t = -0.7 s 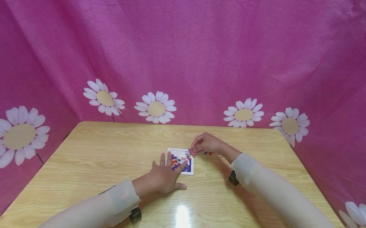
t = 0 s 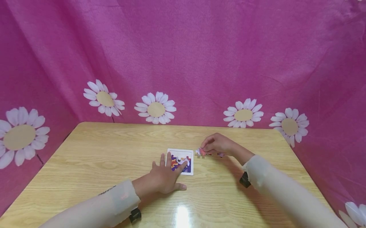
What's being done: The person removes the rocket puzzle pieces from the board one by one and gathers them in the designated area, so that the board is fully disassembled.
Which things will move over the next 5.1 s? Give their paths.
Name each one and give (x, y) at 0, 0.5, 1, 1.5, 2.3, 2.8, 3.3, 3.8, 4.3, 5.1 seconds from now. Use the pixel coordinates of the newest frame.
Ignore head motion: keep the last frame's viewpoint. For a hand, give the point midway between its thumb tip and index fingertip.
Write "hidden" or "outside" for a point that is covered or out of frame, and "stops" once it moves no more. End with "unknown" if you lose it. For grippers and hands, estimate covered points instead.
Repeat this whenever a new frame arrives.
red and white puzzle piece: (200, 153) (210, 152) (217, 152) (224, 152) (233, 153) stops
right hand: (204, 148) (212, 148) (219, 147) (226, 147) (234, 149) (235, 149) (235, 150) (235, 150) (235, 149) (229, 148)

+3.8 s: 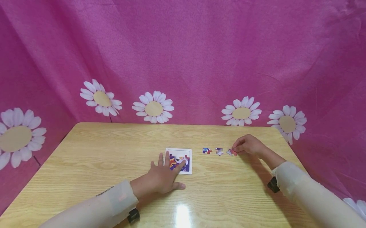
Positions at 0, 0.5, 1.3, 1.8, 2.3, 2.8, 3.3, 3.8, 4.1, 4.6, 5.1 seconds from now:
right hand: (233, 148) (233, 148) (227, 146) (220, 146) (212, 145) (203, 146) (193, 148) (185, 149) stops

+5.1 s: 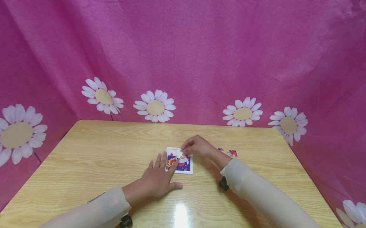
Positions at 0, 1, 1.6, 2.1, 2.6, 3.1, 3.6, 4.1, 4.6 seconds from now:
purple and orange puzzle piece: (172, 159) (171, 159) (172, 159) (172, 159) (172, 159) (172, 158) (172, 158) (175, 155) (182, 155)
right hand: (185, 149) (174, 150) (173, 150) (174, 149) (174, 150) (174, 150) (174, 150) (177, 146) (183, 146)

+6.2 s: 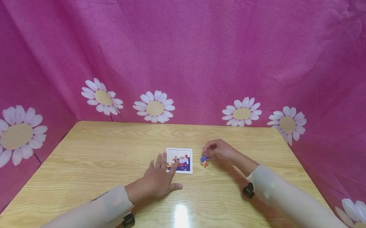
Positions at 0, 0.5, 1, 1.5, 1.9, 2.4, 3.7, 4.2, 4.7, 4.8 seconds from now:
right hand: (205, 153) (209, 155) (210, 156) (209, 156) (209, 155) (206, 154) (184, 150) (181, 149) stops

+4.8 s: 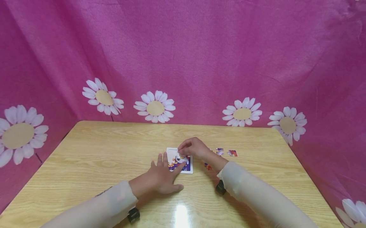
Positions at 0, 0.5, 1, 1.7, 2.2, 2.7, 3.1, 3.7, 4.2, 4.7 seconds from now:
white rocket window puzzle piece: (180, 160) (180, 160) (180, 159) (180, 159) (180, 159) (180, 159) (180, 159) (181, 157) (188, 157) (197, 158)
right hand: (181, 150) (180, 151) (180, 151) (180, 153) (180, 153) (180, 153) (180, 153) (182, 152) (189, 150) (197, 153)

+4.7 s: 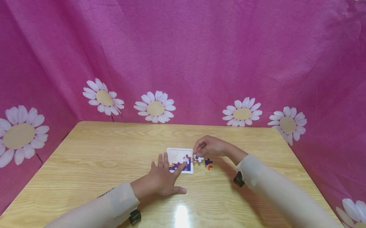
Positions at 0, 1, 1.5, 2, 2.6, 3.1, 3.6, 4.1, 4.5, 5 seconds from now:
white rocket window puzzle piece: (197, 158) (214, 162) (221, 164) stops
right hand: (197, 153) (215, 156) (221, 158) (223, 160) (223, 159) (217, 156) (206, 153) (196, 151) (189, 150) (189, 150)

